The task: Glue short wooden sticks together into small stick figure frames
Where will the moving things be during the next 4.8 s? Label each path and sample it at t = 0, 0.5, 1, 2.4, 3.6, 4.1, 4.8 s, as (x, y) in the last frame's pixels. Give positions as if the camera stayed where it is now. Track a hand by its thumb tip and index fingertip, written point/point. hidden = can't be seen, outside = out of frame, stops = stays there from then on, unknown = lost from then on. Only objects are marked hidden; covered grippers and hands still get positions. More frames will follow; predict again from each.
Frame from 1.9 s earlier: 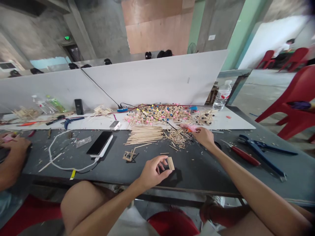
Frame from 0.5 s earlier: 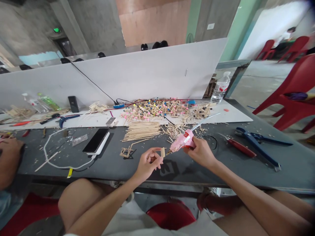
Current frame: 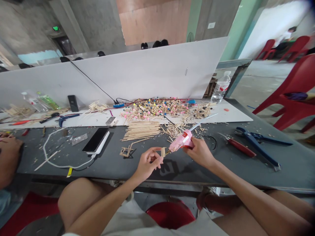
pink hot glue gun: (181, 141) (181, 140) (181, 139) (181, 138) (181, 137) (195, 121) (186, 124)
small panel of glued wooden sticks: (163, 152) (163, 152) (163, 152) (163, 153) (164, 153) (164, 153) (156, 147)
left hand: (163, 158)/(162, 150) (163, 158)/(162, 150) (163, 158)/(162, 151) (164, 159)/(163, 151) (163, 159)/(163, 152) (163, 159)/(163, 151) (156, 151)/(155, 146)
right hand: (186, 147)/(191, 148) (186, 147)/(191, 148) (186, 146)/(191, 147) (185, 144)/(191, 145) (185, 142)/(188, 143) (192, 129)/(194, 129) (172, 141)/(166, 138)

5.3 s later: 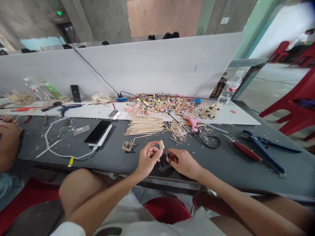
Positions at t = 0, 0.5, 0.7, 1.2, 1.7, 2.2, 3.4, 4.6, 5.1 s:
small panel of glued wooden sticks: (161, 145) (162, 146) (162, 146) (162, 146) (165, 150) (168, 152) (170, 153) (171, 155) (171, 156)
short wooden stick: (166, 156) hidden hidden hidden (170, 155) (172, 155) stops
left hand: (162, 150)/(160, 144) (162, 151)/(160, 144) (162, 151)/(161, 145) (161, 152)/(161, 145) (165, 156)/(165, 146) (167, 160)/(166, 148) (169, 161)/(167, 149) (170, 163)/(169, 151) (170, 164)/(170, 151)
right hand: (171, 159)/(166, 154) (167, 163)/(163, 152) (164, 161)/(162, 154) (163, 160)/(161, 154) (171, 162)/(168, 151) (172, 162)/(169, 151) (174, 161)/(171, 150) stops

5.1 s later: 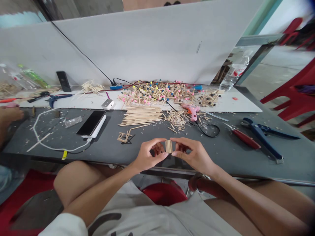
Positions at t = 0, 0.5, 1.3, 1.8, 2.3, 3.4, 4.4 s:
left hand: (167, 155)/(167, 142) (167, 154)/(167, 141) (167, 155)/(167, 142) (167, 154)/(167, 141) (167, 154)/(166, 141) (163, 149)/(160, 143) (158, 151)/(159, 153)
right hand: (172, 152)/(170, 141) (173, 152)/(171, 140) (173, 151)/(172, 141) (181, 137)/(181, 142) (183, 135)/(183, 142) (175, 146)/(173, 146) (170, 151)/(167, 150)

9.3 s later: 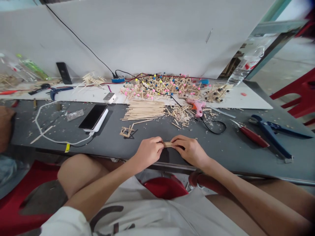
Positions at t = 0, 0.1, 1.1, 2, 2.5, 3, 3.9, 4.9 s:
left hand: (161, 146)/(163, 150) (162, 146)/(163, 150) (162, 146)/(163, 151) (161, 146)/(164, 150) (162, 147)/(165, 143) (166, 147)/(167, 143) (167, 147)/(168, 143) (162, 148)/(165, 142)
right hand: (175, 145)/(171, 148) (175, 145)/(171, 148) (175, 145)/(171, 148) (174, 145)/(170, 146) (174, 147)/(172, 141) stops

